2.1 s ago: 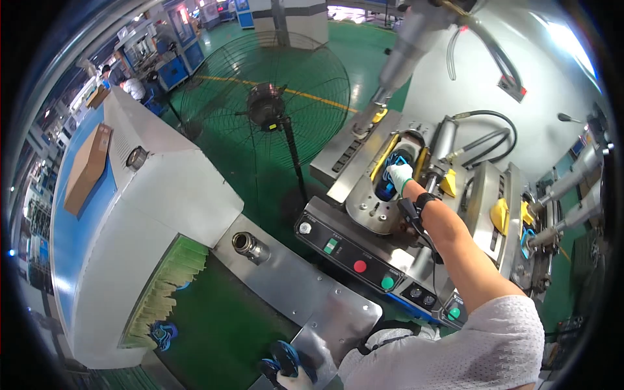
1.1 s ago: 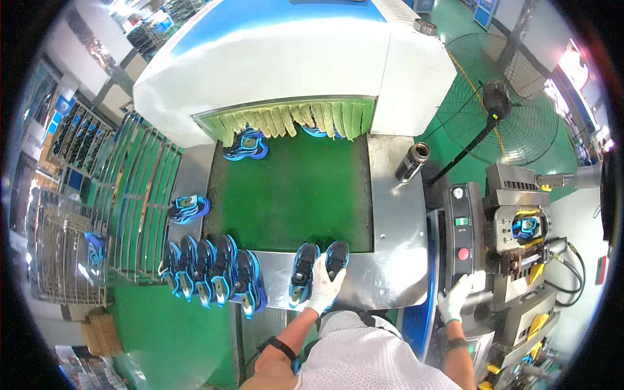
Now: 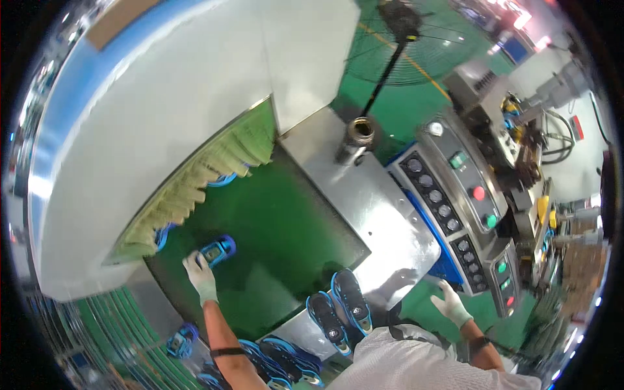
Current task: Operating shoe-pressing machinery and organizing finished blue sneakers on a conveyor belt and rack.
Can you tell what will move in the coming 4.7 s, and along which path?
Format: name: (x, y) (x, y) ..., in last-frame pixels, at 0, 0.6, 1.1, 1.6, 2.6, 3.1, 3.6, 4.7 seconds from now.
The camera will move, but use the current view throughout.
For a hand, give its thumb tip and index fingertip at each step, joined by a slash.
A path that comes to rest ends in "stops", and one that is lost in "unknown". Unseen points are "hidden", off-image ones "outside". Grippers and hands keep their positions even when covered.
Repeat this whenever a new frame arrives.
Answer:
blue and black sneaker: (351, 300) (351, 300) (351, 300) (351, 300) (351, 300) (351, 298) (341, 290) (488, 369)
blue and black sneaker: (215, 253) (518, 269) (526, 330) (531, 328) (531, 232) (553, 236) stops
blue and black sneaker: (550, 242) (550, 242) (550, 242) (532, 229) (374, 277) (384, 279) (377, 265) outside
left hand: (201, 256)/(197, 253) (503, 284)/(510, 276) (543, 250)/(545, 234) (534, 224)/(530, 218) (371, 294)/(350, 284) (364, 311)/(341, 302) (360, 311)/(335, 304) (483, 373)/(488, 363)
right hand: (434, 299)/(441, 282) (483, 287)/(490, 273) (514, 345)/(507, 335) (517, 343)/(511, 335) (528, 228)/(531, 227) (475, 274)/(489, 252) (370, 290)/(386, 265) outside

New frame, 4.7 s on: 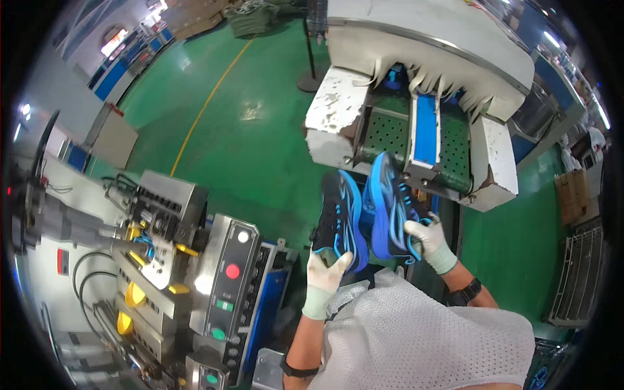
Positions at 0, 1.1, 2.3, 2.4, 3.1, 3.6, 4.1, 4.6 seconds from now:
blue and black sneaker: (134, 360) (134, 360) (134, 360) (134, 360) (134, 360) (147, 348) (153, 384) outside
blue and black sneaker: outside outside outside outside (217, 389) (178, 331) (160, 355) (149, 347)
left hand: (346, 256)/(329, 242) outside outside outside outside (151, 345)/(143, 354) (164, 389)/outside outside
right hand: (403, 225)/(405, 214) (297, 271)/(281, 262) (297, 362)/(284, 354) (296, 367)/(284, 361) (233, 372)/(229, 366) (212, 329)/(196, 315) (174, 346)/(173, 338) (144, 344)/(144, 344)

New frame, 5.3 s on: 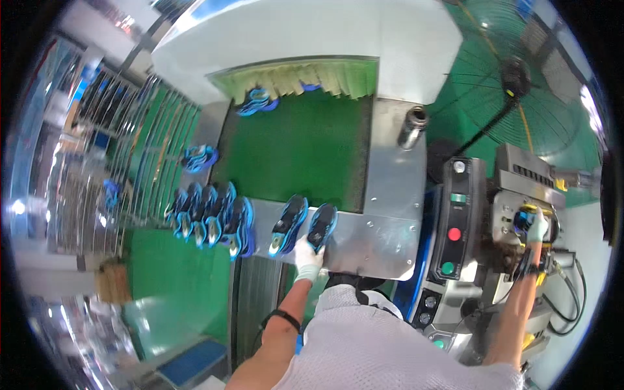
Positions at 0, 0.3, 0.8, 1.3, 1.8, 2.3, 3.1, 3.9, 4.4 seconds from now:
blue and black sneaker: (322, 227) (315, 231) (310, 245) (310, 245) (310, 245) hidden hidden hidden hidden
blue and black sneaker: (495, 373) (495, 373) (495, 373) (495, 373) (495, 373) (495, 373) (486, 354) (374, 275) (349, 232)
blue and black sneaker: (257, 104) (257, 104) (257, 104) (254, 113) (344, 216) (407, 381) outside (490, 354) (487, 380)
left hand: (324, 248)/(306, 234) (317, 245)/(297, 221) (246, 134)/(234, 128) (246, 113)/(242, 109) (345, 226)/(353, 220) (456, 358)/(477, 350) (491, 345)/(499, 333) (352, 259)/(358, 244) (326, 246)/(328, 237)
right hand: (534, 206)/(532, 208) (443, 250)/(470, 238) (414, 305)/(435, 290) (367, 319)/(384, 319) (340, 253)/(362, 239) (391, 382)/(392, 372) outside (487, 346)/(484, 352) (442, 328)/(461, 331)

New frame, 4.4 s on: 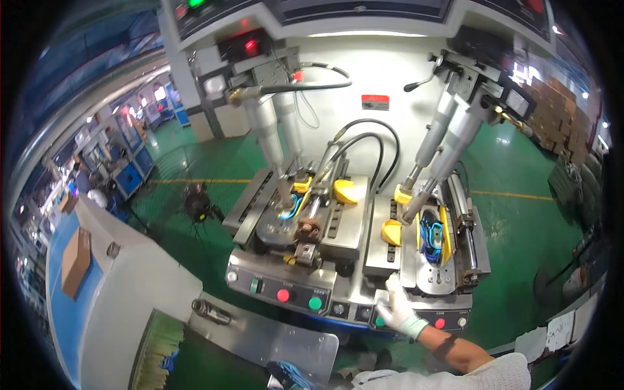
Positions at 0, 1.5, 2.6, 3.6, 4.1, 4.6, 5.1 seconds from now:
blue and black sneaker: hidden (392, 362) (553, 355) hidden hidden hidden hidden
blue and black sneaker: (293, 375) (413, 376) hidden hidden hidden hidden hidden
blue and black sneaker: hidden hidden hidden (180, 355) (197, 370) (262, 376) (330, 325)
left hand: outside (383, 380)/(381, 372) (463, 378)/(465, 369) (171, 359)/(162, 351) (198, 374)/(187, 370) (253, 387)/(243, 374) (290, 307)/(287, 289)
right hand: (380, 304)/(387, 281) (419, 379)/(436, 367) (502, 373)/(506, 364) (425, 383)/(426, 383) (404, 379)/(408, 378) (310, 366)/(308, 362) (347, 332)/(335, 328)

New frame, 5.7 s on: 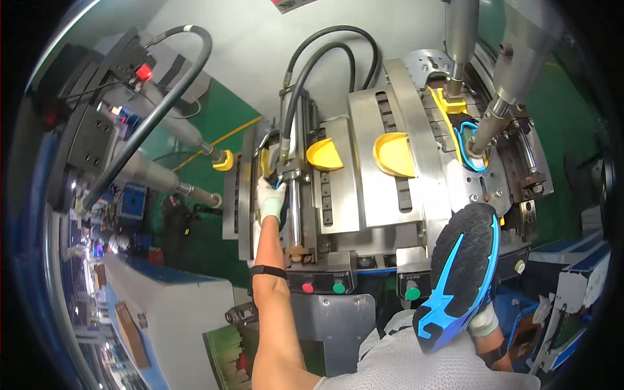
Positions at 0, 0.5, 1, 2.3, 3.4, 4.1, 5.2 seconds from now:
blue and black sneaker: (274, 177) (250, 239) (326, 360) (333, 371) stops
blue and black sneaker: (471, 144) (471, 144) (471, 144) (471, 144) (471, 144) (471, 144) (441, 249)
blue and black sneaker: (458, 278) (381, 266) (279, 193) (257, 187) stops
blue and black sneaker: (249, 389) (249, 389) (249, 389) (249, 389) (270, 377) (469, 336) (510, 226)
left hand: (285, 184)/(264, 177) (253, 245)/(233, 238) (333, 361)/(322, 366) (318, 376)/(312, 374) (275, 377)/(271, 376) (441, 306)/(441, 279) (413, 267)/(405, 243)
right hand: (465, 306)/(453, 267) (406, 282)/(401, 258) (274, 182)/(276, 180) (362, 262)/(338, 249) (376, 351)/(370, 333) (469, 341)/(467, 321) (517, 232)/(511, 220)

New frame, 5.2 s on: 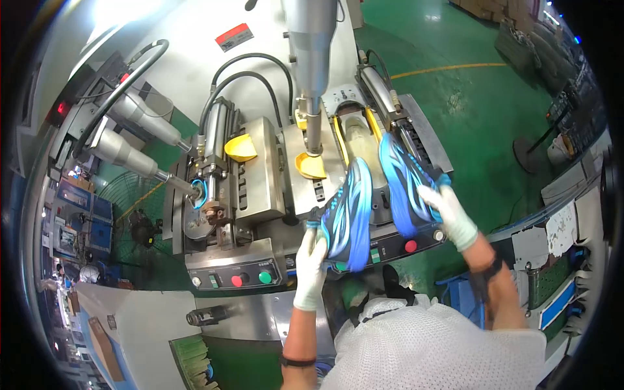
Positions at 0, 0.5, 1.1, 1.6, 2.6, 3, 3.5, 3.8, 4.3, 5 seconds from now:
blue and black sneaker: (297, 369) (297, 369) (297, 369) (303, 360) (523, 307) (564, 277) (563, 279) hidden hidden hidden
blue and black sneaker: (346, 214) (308, 340) (298, 335) (300, 329) (528, 339) (545, 345) (559, 336) hidden hidden hidden
blue and black sneaker: (409, 183) (371, 147) (363, 149) (363, 149) (363, 149) (363, 149) (363, 149) (363, 149) hidden hidden
blue and black sneaker: (210, 369) (210, 369) (210, 369) (210, 369) (210, 369) (210, 369) (210, 369) (210, 369) (210, 369) (227, 362)
left hand: (328, 237)/(323, 222) (306, 351)/(293, 348) (322, 342)/(305, 345) (325, 359)/(307, 365) (501, 323)/(509, 297) (551, 290)/(556, 266) (449, 293)/(447, 284) (266, 343)/(263, 343) (227, 365)/(214, 366) (233, 361)/(223, 363)
right hand: (426, 191)/(422, 185) (364, 145)/(373, 137) (359, 267)/(340, 245) (319, 341)/(315, 325) (513, 355)/(514, 351) (546, 343)/(550, 347) (503, 300)/(511, 285) (427, 299)/(428, 286) (419, 295)/(422, 287) (357, 317)/(361, 306)

